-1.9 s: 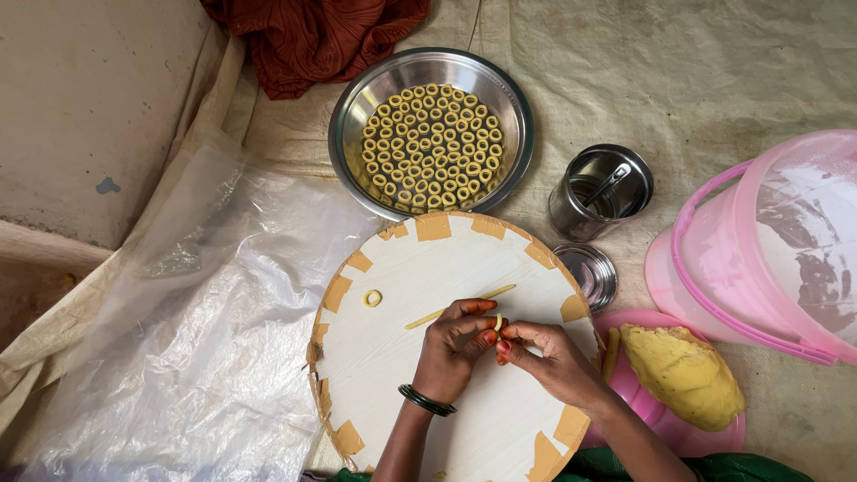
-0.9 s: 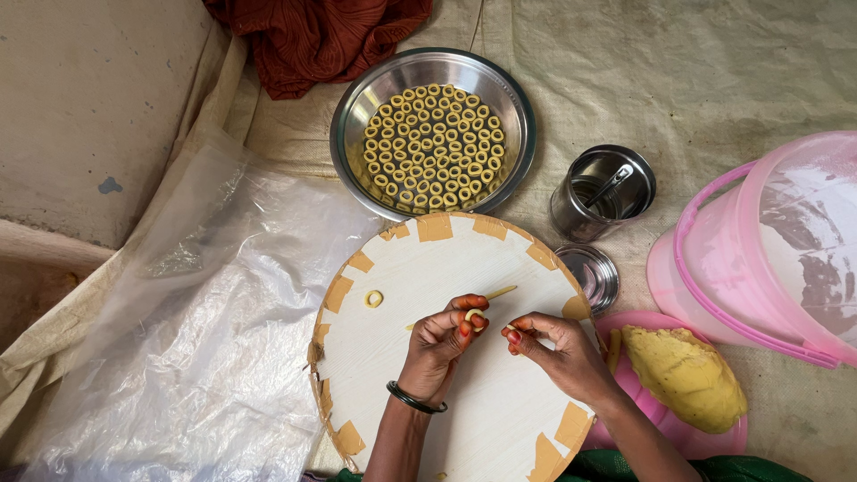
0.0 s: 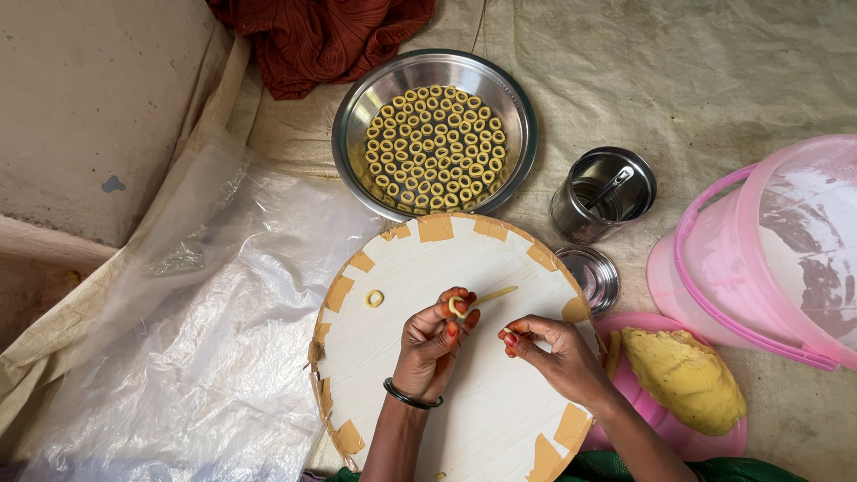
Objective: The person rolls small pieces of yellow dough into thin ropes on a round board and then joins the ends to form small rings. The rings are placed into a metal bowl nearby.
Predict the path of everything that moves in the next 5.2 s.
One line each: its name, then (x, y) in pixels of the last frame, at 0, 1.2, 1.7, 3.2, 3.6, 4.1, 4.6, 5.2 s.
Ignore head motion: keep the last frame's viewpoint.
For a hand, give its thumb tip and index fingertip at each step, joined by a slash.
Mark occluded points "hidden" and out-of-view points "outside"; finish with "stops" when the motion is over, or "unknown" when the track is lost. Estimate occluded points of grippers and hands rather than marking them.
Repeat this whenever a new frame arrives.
small yellow dough ring: (458, 307) hidden (352, 316) stops
small yellow dough ring: hidden hidden (503, 339) (498, 316) (505, 320) (501, 328) (479, 308) (469, 305)
left hand: (455, 324)/(460, 316) (360, 323)/(359, 317) (493, 341)/(497, 314) (491, 323)/(501, 323) (503, 336)/(504, 321) (495, 339)/(502, 328) (481, 322)/(488, 307) (467, 320)/(471, 309)
right hand: (510, 341)/(503, 339) (515, 342)/(508, 337) (512, 345)/(507, 316) (505, 339)/(500, 330) (509, 347)/(500, 344) (508, 349)/(503, 348) (516, 333)/(505, 327) (513, 336)/(501, 331)

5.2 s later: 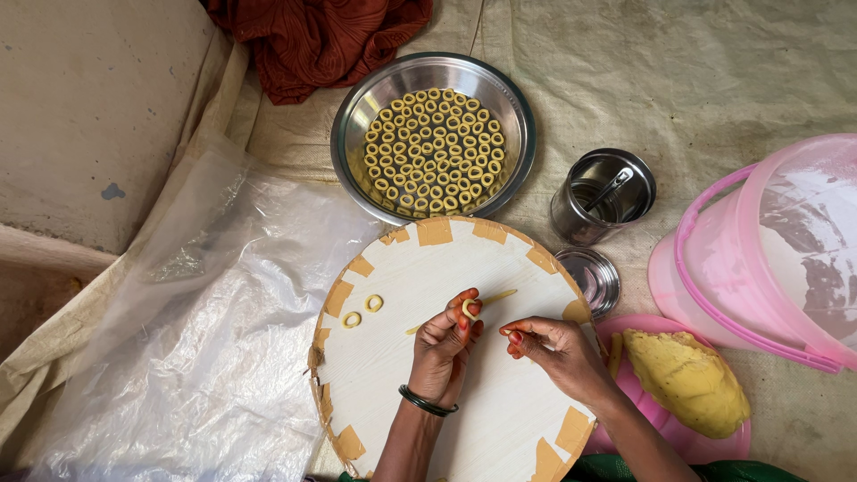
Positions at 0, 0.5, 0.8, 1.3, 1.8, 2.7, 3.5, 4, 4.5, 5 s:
small yellow dough ring: (470, 308) (448, 292) (401, 285) stops
left hand: (468, 323)/(472, 312) (451, 305)/(453, 294) (402, 291)/(402, 284) (403, 297)/(401, 295) (399, 293)/(400, 288) (500, 350)/(508, 334) (500, 349)/(501, 335) (493, 335)/(503, 333) (501, 341)/(508, 324) (501, 344)/(505, 328)
right hand: (515, 339)/(503, 333) (519, 337)/(508, 333) (515, 339)/(503, 333) (514, 340)/(501, 335) (516, 340)/(500, 333) (508, 355)/(509, 316) (515, 339)/(515, 326) (515, 334)/(516, 319) (507, 350)/(512, 321) (511, 343)/(515, 318)

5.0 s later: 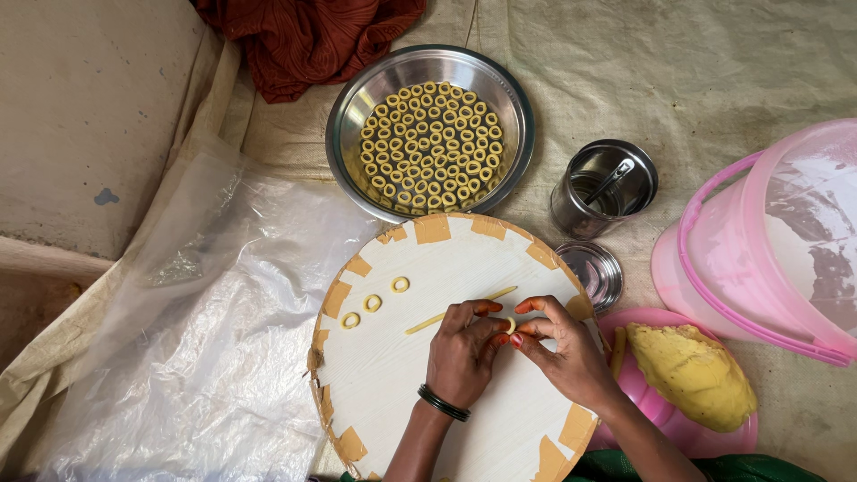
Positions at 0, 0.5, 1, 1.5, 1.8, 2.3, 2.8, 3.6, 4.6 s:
small yellow dough piece: (510, 325) (478, 309) (468, 302) (462, 305) (457, 313) (456, 312) (458, 301) (374, 280) (382, 265)
left hand: (503, 340)/(507, 324) (477, 317)/(489, 312) (462, 317)/(470, 304) (463, 318)/(466, 307) (447, 313)/(464, 310) (446, 312)/(461, 306) (464, 319)/(463, 306) (374, 290)/(373, 280) (422, 325)/(418, 303)
right hand: (513, 339)/(517, 313) (521, 332)/(523, 313) (521, 332)/(519, 314) (521, 333)/(518, 317) (521, 333)/(517, 318) (519, 333)/(515, 321) (520, 333)/(514, 321) (523, 333)/(518, 320) (562, 294)/(556, 283)

